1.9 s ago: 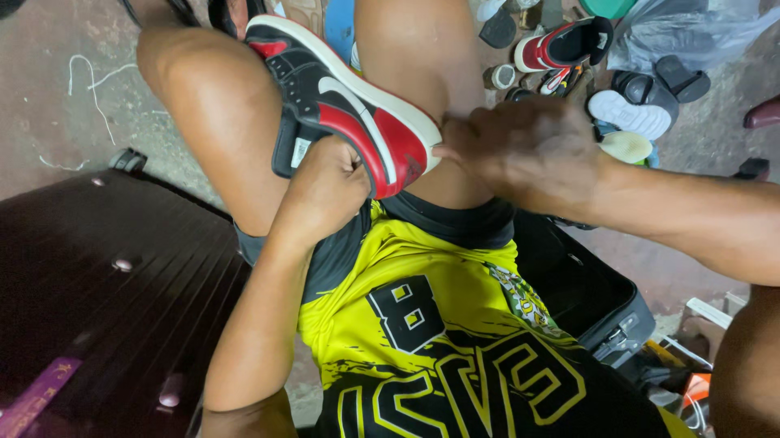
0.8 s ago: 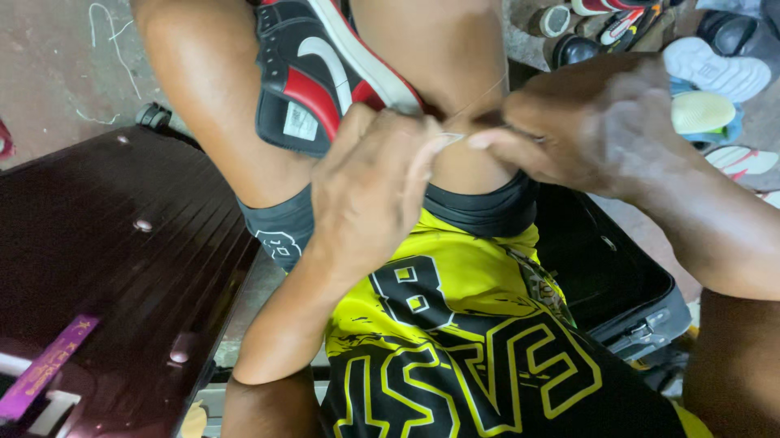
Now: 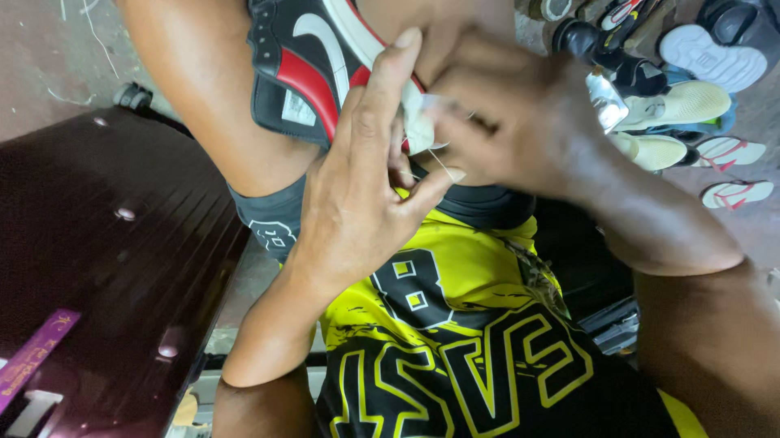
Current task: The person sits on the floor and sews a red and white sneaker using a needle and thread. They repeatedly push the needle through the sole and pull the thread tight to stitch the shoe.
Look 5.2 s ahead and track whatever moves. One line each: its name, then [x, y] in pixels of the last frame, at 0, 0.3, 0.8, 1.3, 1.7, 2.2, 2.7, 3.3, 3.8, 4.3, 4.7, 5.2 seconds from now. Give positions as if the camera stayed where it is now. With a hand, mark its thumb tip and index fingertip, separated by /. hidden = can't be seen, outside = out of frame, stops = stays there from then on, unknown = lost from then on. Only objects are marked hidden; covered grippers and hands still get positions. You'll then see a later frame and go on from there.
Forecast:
red, black and white sneaker: [319, 67] [313, 67] [305, 70] [379, 91] [358, 82] [395, 55] [400, 37] [367, 64] [360, 80] [373, 73] [371, 84] [369, 75]
sewing awl needle: hidden hidden [451, 139] [504, 131] [488, 137] [534, 102] [537, 95] [469, 135] [474, 135] [480, 123] [489, 122] [487, 113]
white thread: [444, 165] [452, 85] [442, 166] [461, 147] [472, 135] [517, 104] [520, 97] [460, 134] [467, 136] [470, 122] [478, 122] [477, 115]
left hand: [451, 172]/[390, 53] [444, 175]/[388, 44] [424, 165]/[399, 90] [381, 146]/[374, 115] [362, 145]/[315, 178] [281, 199]/[265, 204] [343, 182]/[324, 151] [338, 72]/[362, 68] [264, 140]/[277, 127] [326, 63]/[300, 40] [304, 88]/[320, 85] [301, 44]/outside

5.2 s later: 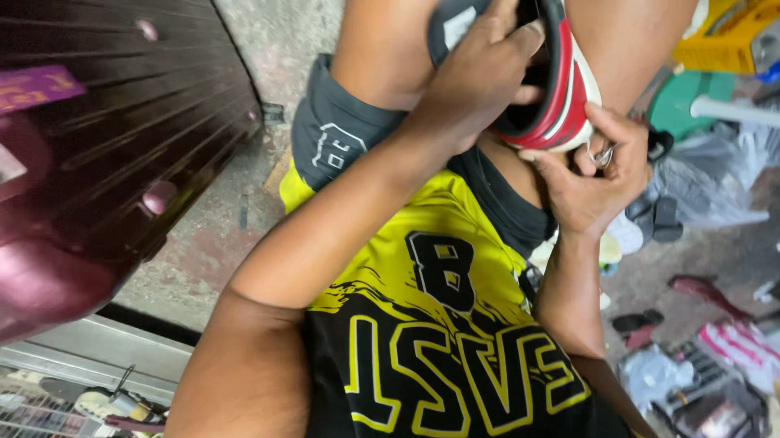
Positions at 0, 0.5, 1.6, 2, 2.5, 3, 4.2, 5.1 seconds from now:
red, black and white sneaker: [548, 71] [534, 76] [547, 77] [536, 79] [532, 86] [532, 83] [519, 82] [518, 67]
sewing awl needle: [603, 156] [599, 163] [586, 156] [607, 162] [604, 178] hidden [569, 162] [574, 129]
white thread: [594, 153] [589, 159] [442, 4] [425, 10] hidden hidden [580, 145] [580, 145]
left hand: [556, 5]/outside outside/[486, 29] [516, 100]/[532, 81] [521, 116]/[499, 105] [494, 109]/[488, 99] [529, 131]/[517, 121] [516, 144]/[520, 119] [534, 111]/[521, 95]
right hand: [518, 147]/[589, 114] [520, 154]/[585, 124] [518, 152]/[573, 113] [529, 178]/[638, 102] [558, 171]/[598, 147] [613, 147]/[609, 163] [591, 189]/[587, 161] [581, 171]/[583, 125]

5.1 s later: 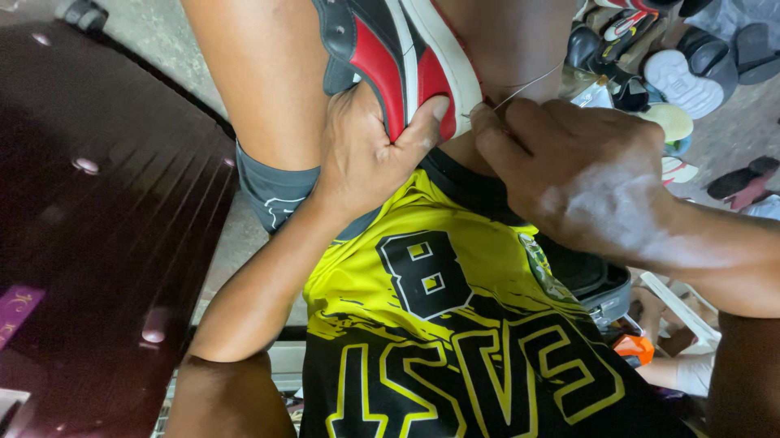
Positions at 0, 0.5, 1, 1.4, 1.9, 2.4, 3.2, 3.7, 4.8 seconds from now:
red, black and white sneaker: [400, 58] [416, 84] [445, 76] [487, 35] [536, 32] [534, 52] [528, 59] [514, 71] [422, 59]
sewing awl needle: [478, 118] [540, 115] [593, 113] [633, 116] [654, 125] [650, 130] [642, 127] [643, 136] hidden
white thread: [524, 88] [413, 126] [300, 166] [401, 115] [423, 120] [442, 96] [451, 113] hidden hidden
left hand: [438, 99]/[418, 86] [413, 122]/[384, 126] [228, 198]/[203, 193] [358, 79]/outside outside outside outside [502, 208]/[533, 174] [421, 113]/[428, 117]
right hand: [504, 159]/[483, 113] [489, 133]/[505, 129] [567, 117]/[571, 118] [608, 118]/[607, 121] [629, 128]/[629, 131] [625, 134]/[624, 136] [625, 129]/[625, 134] [616, 136]/[619, 134] [550, 151]/[538, 135]

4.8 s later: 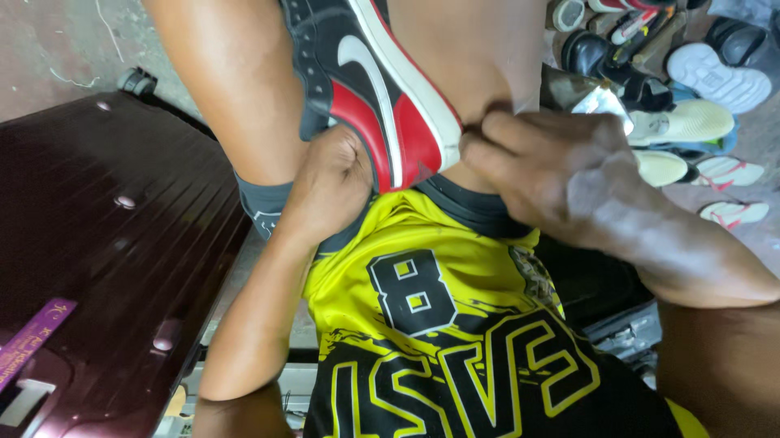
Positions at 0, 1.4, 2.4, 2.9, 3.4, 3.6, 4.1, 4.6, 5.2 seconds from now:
red, black and white sneaker: [372, 88] [369, 118] [369, 54] [395, 42] [357, 63] [361, 56] [343, 74] [354, 57] [330, 50]
sewing awl needle: hidden [473, 138] [463, 174] [429, 174] [454, 172] [463, 172] [488, 171] [480, 152] [437, 163]
white thread: hidden [468, 138] [401, 162] [411, 178] [478, 117] [448, 130] [463, 168] [501, 92] [292, 169]
left hand: [377, 136]/[388, 139] [370, 160]/[381, 163] [392, 158]/[384, 141] [451, 207]/[424, 94] [447, 205]/[396, 86] [453, 199]/[401, 71] [327, 165]/[334, 151] [364, 155]/[339, 166] [255, 187]/[244, 182]
right hand: [491, 161]/[471, 146] [466, 152]/[532, 138] [446, 197]/[452, 148] [451, 185]/[455, 164] unknown

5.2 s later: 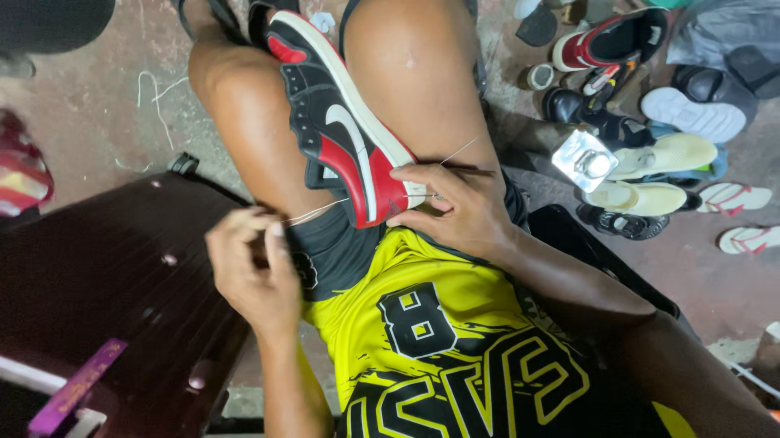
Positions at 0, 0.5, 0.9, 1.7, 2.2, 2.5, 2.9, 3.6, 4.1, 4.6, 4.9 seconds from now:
red, black and white sneaker: [341, 122] [351, 123] [353, 148] [351, 154] [326, 124] [358, 164] [357, 166] [357, 162] [357, 165] [343, 143] [388, 159]
sewing awl needle: [429, 197] [438, 194] [455, 193] [422, 189] [362, 130] [391, 161] [431, 204] [415, 194] [438, 189] [460, 184] [471, 181]
white thread: [314, 213] [285, 210] [284, 216] [287, 221] [271, 223] [426, 151] [452, 169] [452, 169] [452, 169] [299, 225] [340, 235]
left hand: [285, 227]/[277, 223] [364, 195]/[364, 202] [352, 202]/[339, 208] [377, 203]/[370, 209] [378, 192]/[365, 207] [347, 197]/[365, 202] [389, 212]/[375, 203] [398, 213]/[372, 196] [390, 208]/[361, 218] [381, 201]/[372, 193] [288, 248]/[303, 261]
right hand: [392, 222]/[397, 173] [413, 224]/[417, 152] [427, 230]/[432, 144] [393, 189]/[409, 192] [362, 149]/[386, 146] [478, 127]/[458, 135] [458, 208]/[436, 196] [450, 212]/[416, 197] [423, 213]/[409, 195] [422, 214]/[411, 193] [457, 185]/[465, 180]

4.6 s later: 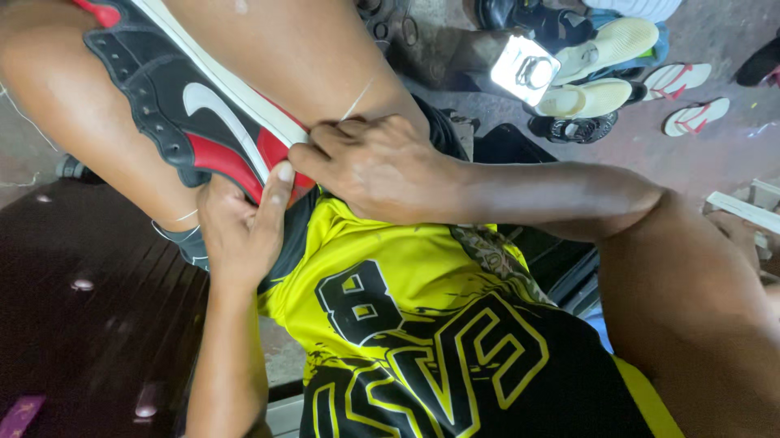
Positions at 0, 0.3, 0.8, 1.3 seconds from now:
red, black and white sneaker: [207, 103] [267, 114] [281, 101] [254, 119]
sewing awl needle: [362, 128] [377, 121] [408, 89] [398, 100]
white thread: [177, 224] [238, 222] [293, 177] hidden
left hand: [278, 168]/[266, 161] [178, 253]/[207, 262] [283, 211]/[265, 211] [233, 194]/[251, 184]
right hand: [331, 175]/[309, 151] [362, 130]/[369, 121] [383, 108]/[389, 100] [375, 110]/[375, 107]

